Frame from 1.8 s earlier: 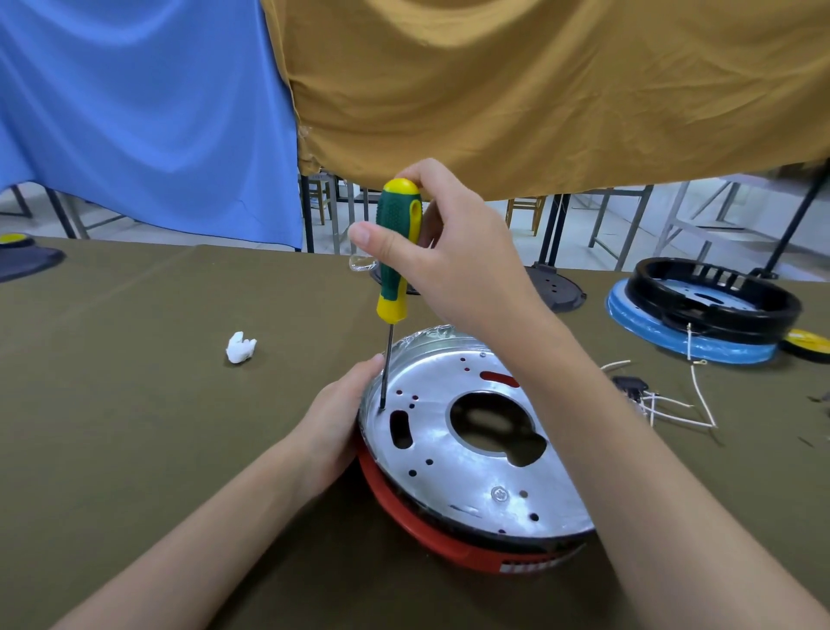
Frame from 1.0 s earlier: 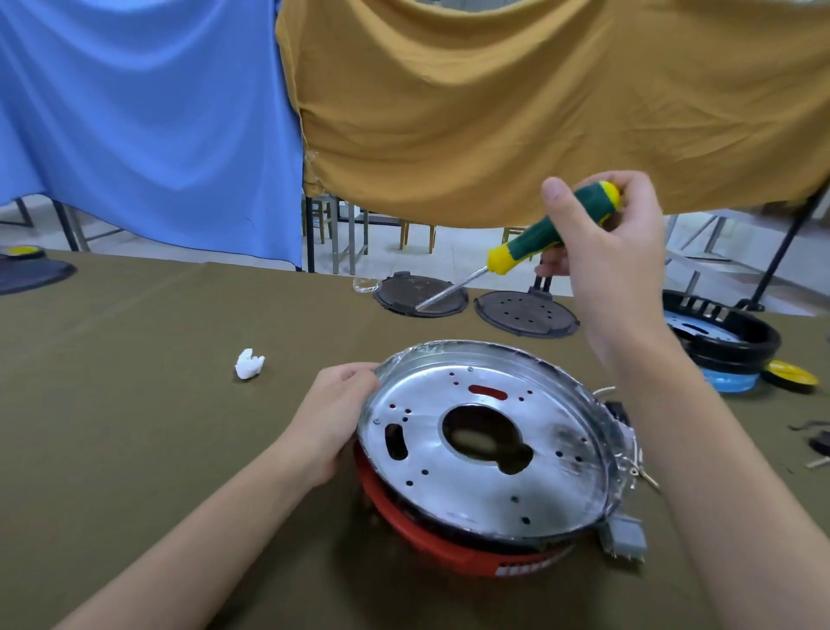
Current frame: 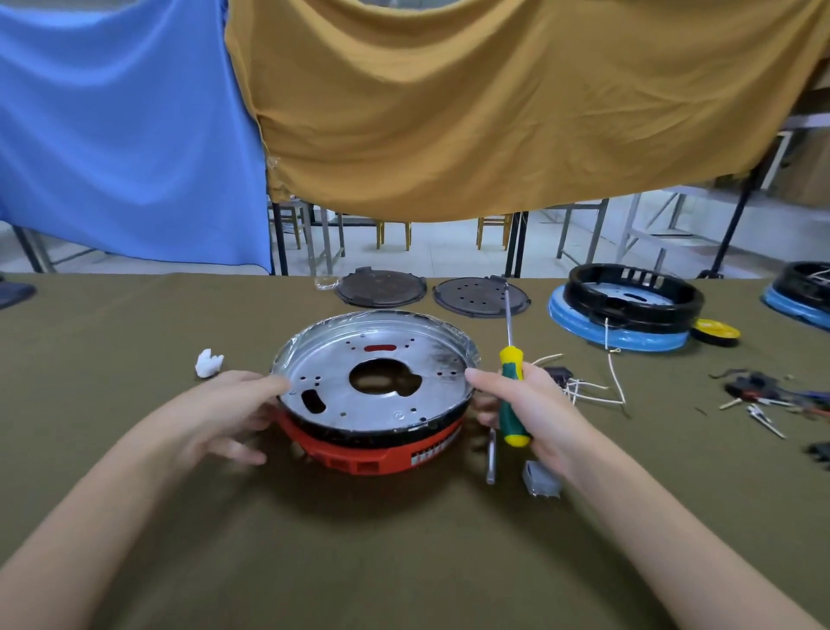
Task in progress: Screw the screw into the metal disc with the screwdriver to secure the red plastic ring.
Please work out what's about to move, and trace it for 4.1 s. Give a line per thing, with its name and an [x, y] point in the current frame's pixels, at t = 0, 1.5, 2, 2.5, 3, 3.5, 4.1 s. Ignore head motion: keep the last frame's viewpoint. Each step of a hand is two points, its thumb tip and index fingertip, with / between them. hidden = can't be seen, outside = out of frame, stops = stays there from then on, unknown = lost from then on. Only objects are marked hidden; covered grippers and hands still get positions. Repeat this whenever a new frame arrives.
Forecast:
green and yellow screwdriver: [512, 374] [562, 372] [573, 336] [428, 343] [417, 368] [412, 372] [408, 372]
metal disc with red plastic ring: [376, 390] [396, 364] [400, 359] [403, 370] [407, 366] [407, 366] [398, 359]
left hand: [290, 388]/[298, 395] [330, 390]/[331, 357] [326, 389]/[325, 345] [335, 386]/[329, 346] [339, 384]/[325, 340] [339, 384]/[327, 340] [348, 394]/[320, 336]
right hand: [462, 374]/[472, 382] [573, 433]/[570, 412] [552, 374]/[564, 363] [400, 415]/[422, 374] [411, 441]/[416, 396] [408, 438]/[415, 398] [419, 416]/[423, 394]

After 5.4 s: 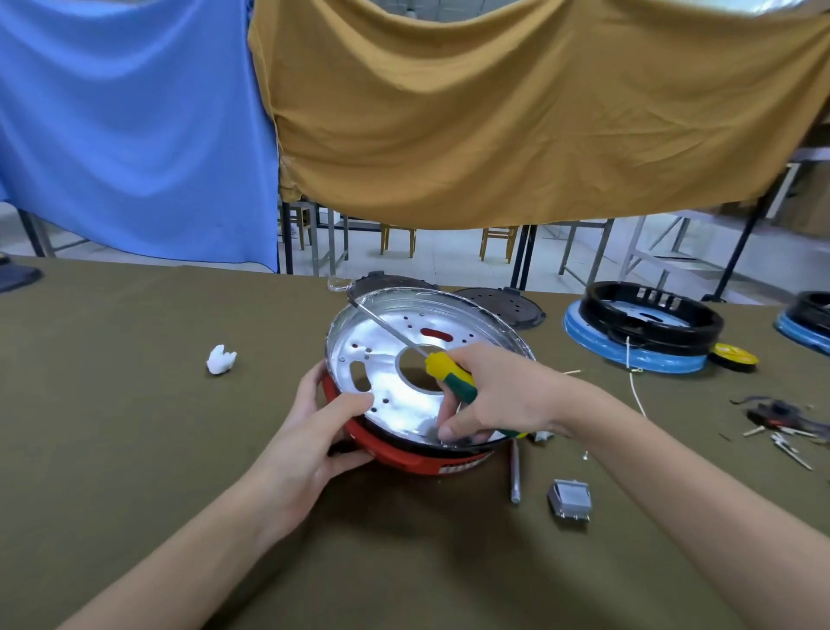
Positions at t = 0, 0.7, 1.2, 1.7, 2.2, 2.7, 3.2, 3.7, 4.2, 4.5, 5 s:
green and yellow screwdriver: [444, 370] [436, 379] [398, 384] [423, 383] [414, 346] [392, 353] [373, 378] [371, 388] [386, 362] [369, 362] [367, 374]
metal disc with red plastic ring: [425, 378] [427, 373] [449, 418] [447, 469] [445, 453] [446, 475] stops
left hand: [375, 400]/[353, 352] [381, 405]/[352, 351] [348, 380]/[375, 397] [353, 359]/[369, 388] [327, 402]/[346, 381] [339, 438]/[386, 402] [339, 440]/[377, 411] [339, 439]/[369, 422] [340, 436]/[378, 406] stops
right hand: [444, 434]/[452, 399] [438, 439]/[449, 402] [389, 442]/[411, 413] [397, 432]/[424, 417] [401, 389]/[404, 368] [385, 389]/[390, 372] [369, 393]/[373, 380] [373, 395]/[371, 387] [374, 389]/[383, 380] [360, 391]/[370, 378] [364, 391]/[369, 380]

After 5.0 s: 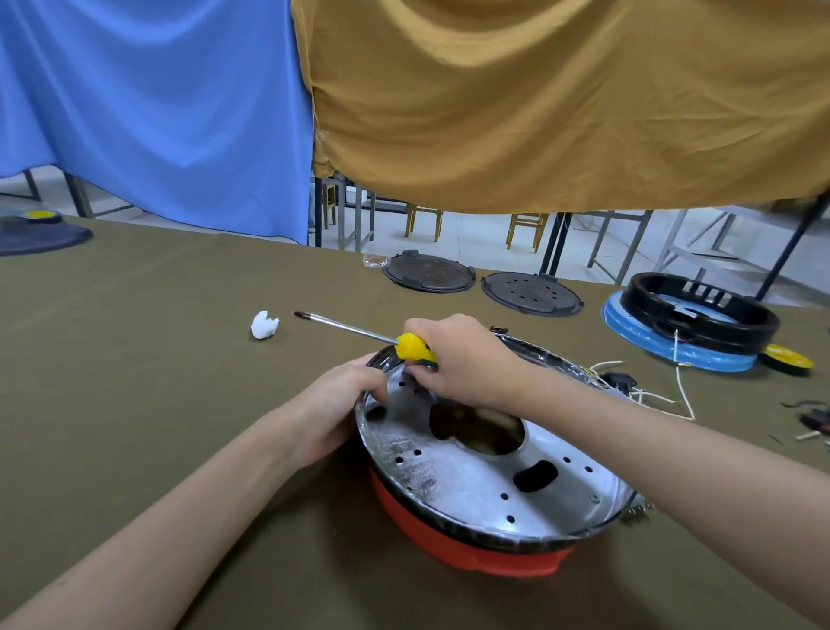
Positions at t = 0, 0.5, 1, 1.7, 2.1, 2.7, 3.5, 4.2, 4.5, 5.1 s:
green and yellow screwdriver: [412, 347] [434, 323] [420, 349] [432, 321] [396, 320] [420, 313] [466, 299] [501, 314] [501, 313] [494, 306]
metal disc with red plastic ring: [493, 451] [497, 449] [493, 452] [493, 450] [492, 451] [493, 451] [456, 464] stops
left hand: [382, 406]/[424, 382] [380, 409]/[424, 377] [381, 408]/[429, 380] [380, 408]/[429, 376] [377, 409]/[416, 381] [378, 408]/[416, 382] [362, 376]/[393, 368] [367, 391]/[406, 364] stops
right hand: [408, 363]/[414, 353] [426, 359]/[436, 347] [415, 365]/[421, 362] [417, 358]/[432, 346] [403, 364]/[413, 341] [410, 363]/[425, 349] [477, 314]/[471, 291] [503, 293]/[516, 300] [504, 292]/[518, 300] [491, 289]/[505, 293]

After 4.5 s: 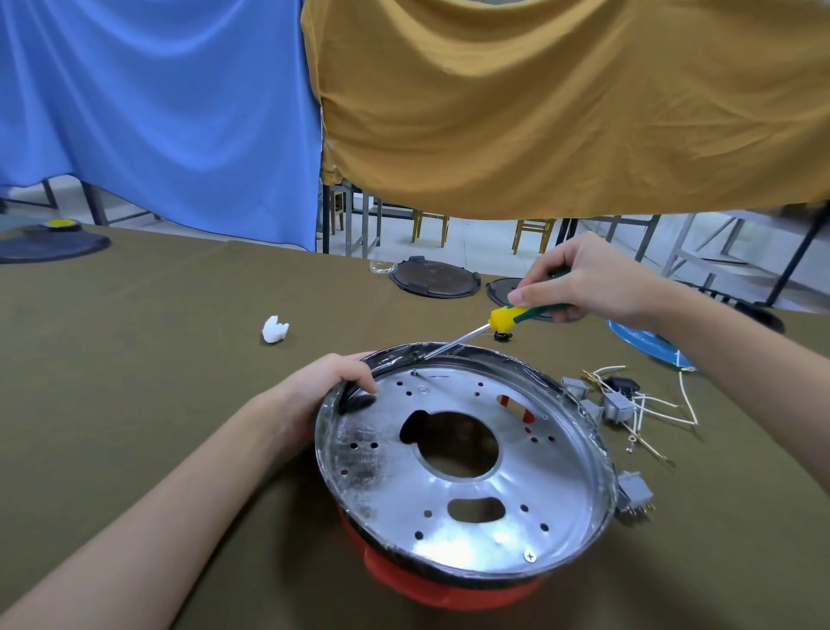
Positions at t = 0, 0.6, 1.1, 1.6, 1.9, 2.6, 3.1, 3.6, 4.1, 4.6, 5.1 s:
green and yellow screwdriver: [504, 318] [497, 311] [459, 290] [451, 286] [456, 286] [435, 284] [427, 282] [436, 283] stops
left hand: [373, 393]/[411, 368] [372, 393]/[408, 372] [373, 394]/[405, 380] [372, 398]/[401, 381] [373, 396]/[398, 385] [373, 398]/[390, 384] [370, 395]/[382, 390] [376, 394]/[386, 385] [369, 390]/[369, 388] [383, 384]/[378, 394] [376, 389]/[381, 395]
right hand: [507, 298]/[520, 306] [495, 295]/[508, 299] [446, 278]/[461, 269] [431, 270]/[446, 262] [440, 269]/[451, 262] [408, 268]/[430, 247] [392, 221]/[418, 219] [423, 221]/[438, 224] [425, 229]/[428, 220] stops

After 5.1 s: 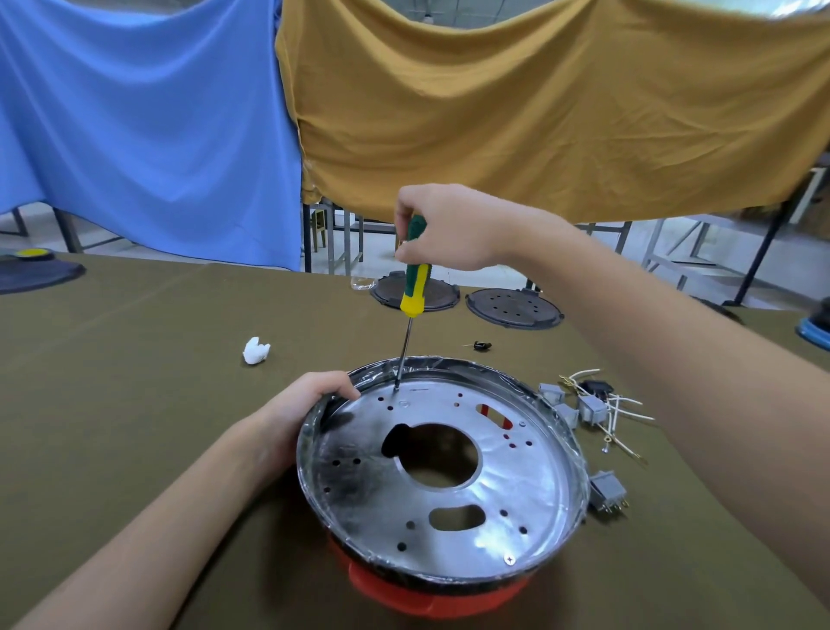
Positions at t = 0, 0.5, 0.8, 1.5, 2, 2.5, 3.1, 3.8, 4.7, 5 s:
left hand: [357, 405]/[362, 410] [357, 404]/[358, 408] [359, 406]/[348, 409] [353, 406]/[348, 406] [362, 409]/[340, 418] [360, 410]/[352, 408] [358, 402]/[343, 404] [353, 404]/[344, 410] [363, 402]/[348, 409] unknown
right hand: [401, 248]/[405, 237] [411, 260]/[405, 241] [393, 240]/[435, 234] [394, 242]/[401, 243] [395, 236]/[416, 242] [399, 229]/[438, 241] [380, 236]/[416, 239] [375, 248]/[396, 225] [373, 231]/[410, 232] [380, 232]/[397, 232]

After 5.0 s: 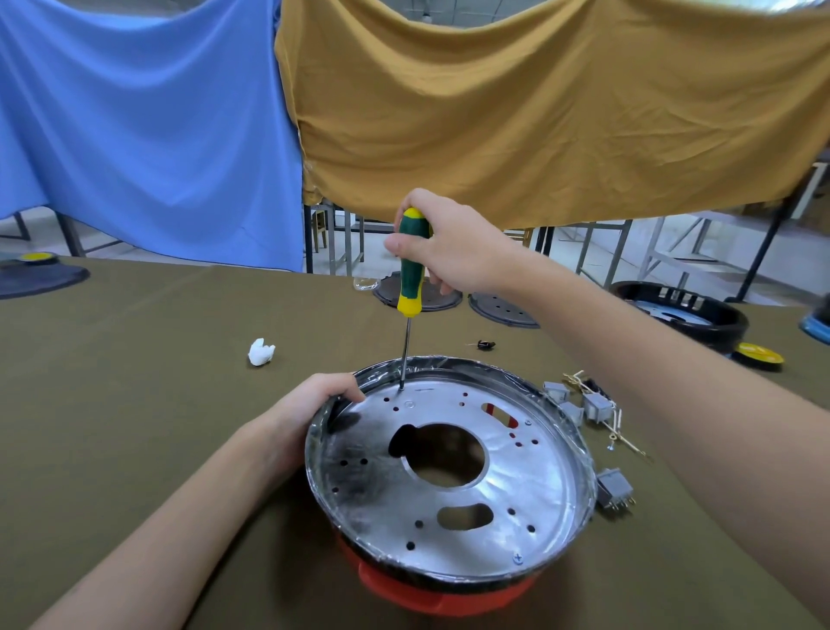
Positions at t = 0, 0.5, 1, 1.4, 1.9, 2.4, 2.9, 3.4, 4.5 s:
green and yellow screwdriver: [410, 297] [406, 298] [405, 297] [407, 297] [403, 295] [474, 299] [556, 352] [588, 352] [607, 363]
metal disc with red plastic ring: [449, 479] [449, 479] [448, 478] [449, 478] [452, 478] [451, 478] [437, 444] [460, 389] [427, 449]
right hand: [385, 233]/[401, 233] [380, 225]/[408, 229] [375, 231]/[402, 231] [382, 225]/[414, 230] [376, 222]/[392, 211] [512, 263]/[522, 270] [521, 355]/[519, 380] [554, 381]/[570, 373] [577, 361]/[589, 373]

